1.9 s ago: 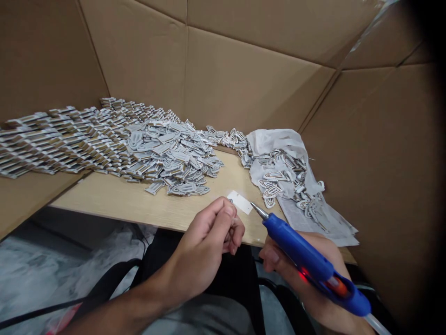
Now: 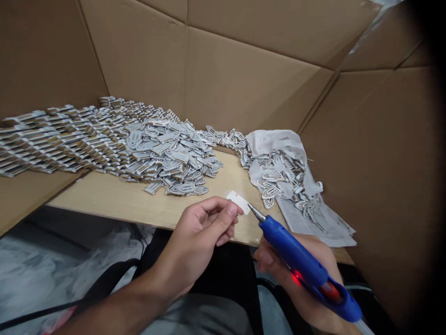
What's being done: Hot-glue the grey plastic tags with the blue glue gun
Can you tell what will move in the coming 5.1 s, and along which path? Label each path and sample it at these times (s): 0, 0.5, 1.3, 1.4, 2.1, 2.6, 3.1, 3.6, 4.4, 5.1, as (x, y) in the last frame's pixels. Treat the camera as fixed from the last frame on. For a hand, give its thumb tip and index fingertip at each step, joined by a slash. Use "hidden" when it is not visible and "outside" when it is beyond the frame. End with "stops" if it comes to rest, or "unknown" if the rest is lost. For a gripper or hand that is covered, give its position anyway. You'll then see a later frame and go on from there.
blue hot glue gun: (306, 265) (296, 265) (298, 265) (298, 264) (298, 266) (298, 267) (303, 265) (305, 267) (305, 267) (313, 261)
left hand: (241, 206)/(241, 218) (245, 208)/(245, 215) (252, 216)/(246, 220) (252, 216)/(245, 220) (252, 219)/(246, 221) (253, 219)/(246, 221) (249, 216)/(249, 224) stops
right hand: (259, 255)/(262, 268) (255, 262)/(258, 271) (256, 261)/(259, 272) (256, 262)/(259, 272) (257, 263)/(259, 273) (258, 264)/(260, 273) (259, 262)/(262, 273) (259, 264)/(262, 275) (260, 264)/(262, 276) (273, 274)/(267, 288)

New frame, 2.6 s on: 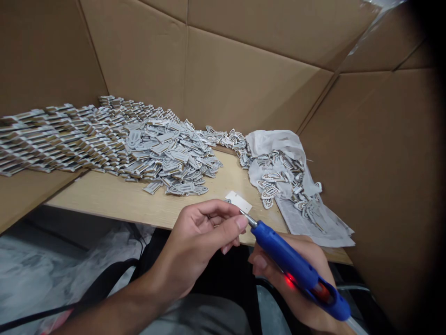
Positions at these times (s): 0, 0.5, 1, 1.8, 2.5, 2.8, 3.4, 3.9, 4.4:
blue hot glue gun: (297, 267) (301, 266) (303, 267) (304, 267) (311, 261) (311, 256) (309, 236) (317, 225) (315, 237)
small translucent glue scrap: hidden hidden hidden hidden (247, 218) (248, 220) (244, 216) (241, 209) (243, 212)
left hand: (252, 219)/(245, 222) (248, 216)/(248, 224) (249, 216)/(249, 230) (250, 218)/(249, 229) (249, 217)/(249, 226) (249, 216)/(250, 224) (246, 211)/(243, 225) (243, 208)/(242, 210) (247, 211)/(242, 219)
right hand: (256, 265)/(258, 273) (257, 262)/(260, 273) (258, 264)/(261, 275) (258, 265)/(261, 276) (271, 274)/(266, 288) (275, 270)/(268, 289) (297, 249)/(295, 275) (315, 237)/(319, 259) (297, 245)/(293, 267)

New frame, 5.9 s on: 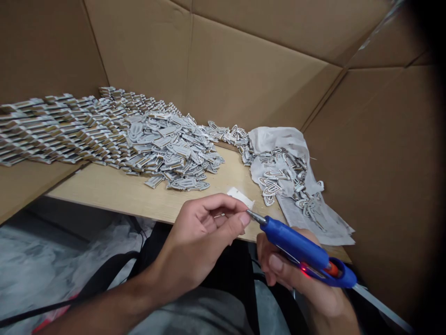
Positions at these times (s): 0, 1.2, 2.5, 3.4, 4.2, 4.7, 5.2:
blue hot glue gun: (305, 252) (309, 254) (318, 255) (319, 254) (317, 253) (322, 256) (320, 250)
small translucent glue scrap: (250, 213) (255, 216) (258, 217) (257, 223) (258, 225) (258, 221) (259, 225)
left hand: (256, 214)/(251, 216) (262, 223)/(256, 220) (261, 221)/(256, 222) stops
right hand: (269, 260)/(267, 270) (275, 267)/(269, 279) (279, 269)/(277, 283) (280, 269)/(278, 283) (280, 267)/(274, 279) (284, 270)/(280, 282) (287, 266)/(281, 276)

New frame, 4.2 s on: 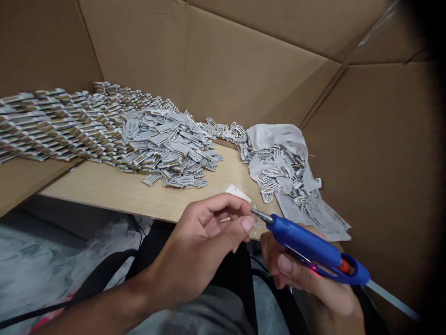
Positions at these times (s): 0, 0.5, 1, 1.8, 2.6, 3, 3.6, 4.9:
blue hot glue gun: (315, 249) (320, 253) (319, 247) (329, 242) (317, 228) (314, 234) (316, 236) (331, 238)
small translucent glue scrap: (256, 222) (257, 218) (258, 222) (257, 218) (265, 234) (267, 242) stops
left hand: (258, 218)/(254, 220) (258, 216)/(255, 221) (259, 218)/(255, 223) (257, 216)/(253, 222) (269, 234)/(260, 244) (273, 238)/(262, 253) (271, 239)/(261, 255) (270, 237)/(259, 247)
right hand: (279, 264)/(272, 276) (282, 267)/(279, 279) (286, 263)/(279, 272) (289, 246)/(281, 259) (271, 230)/(261, 225) (268, 240)/(261, 231) (263, 240)/(261, 234) (272, 235)/(272, 236)

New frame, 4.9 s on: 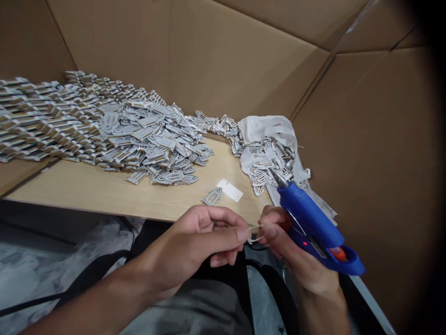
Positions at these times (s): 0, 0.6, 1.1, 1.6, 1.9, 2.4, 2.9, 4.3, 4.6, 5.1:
blue hot glue gun: (317, 228) (307, 232) (290, 224) (338, 195) (337, 197) (327, 193) (336, 202) (300, 248) (304, 249) (313, 252)
small translucent glue scrap: (254, 234) (246, 224) (243, 222) hidden hidden hidden hidden hidden hidden hidden
left hand: (257, 231)/(247, 243) (248, 215)/(242, 226) (247, 212)/(240, 223) (208, 198)/(199, 211) (198, 186)/(184, 201) (191, 184)/(181, 200) (190, 184)/(181, 198) (191, 186)/(183, 199) (192, 187)/(184, 200) (198, 193)/(192, 203)
right hand: (261, 229)/(260, 229) (250, 229)/(251, 220) (245, 220)/(243, 223) (319, 192)/(319, 197) (326, 202)/(326, 203) (327, 199)/(329, 200) (321, 199)/(328, 206) (291, 248)/(298, 255) (292, 246)/(298, 253) (310, 239)/(297, 254)

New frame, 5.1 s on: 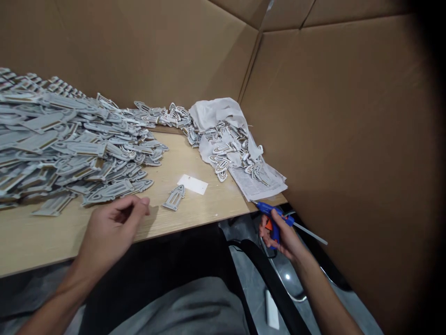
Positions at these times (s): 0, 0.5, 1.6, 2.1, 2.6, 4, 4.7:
blue hot glue gun: (274, 219) (279, 216) (269, 210) (265, 213) (268, 214) (257, 215) (255, 217)
left hand: (151, 204)/(147, 217) (246, 200)/(244, 201) (251, 188)/(250, 199) unknown
right hand: (270, 208)/(263, 224) (281, 205)/(273, 224) (261, 206)/(256, 220) (254, 213)/(257, 221) (257, 211)/(255, 219) (262, 221)/(262, 219) (264, 226)/(261, 223)

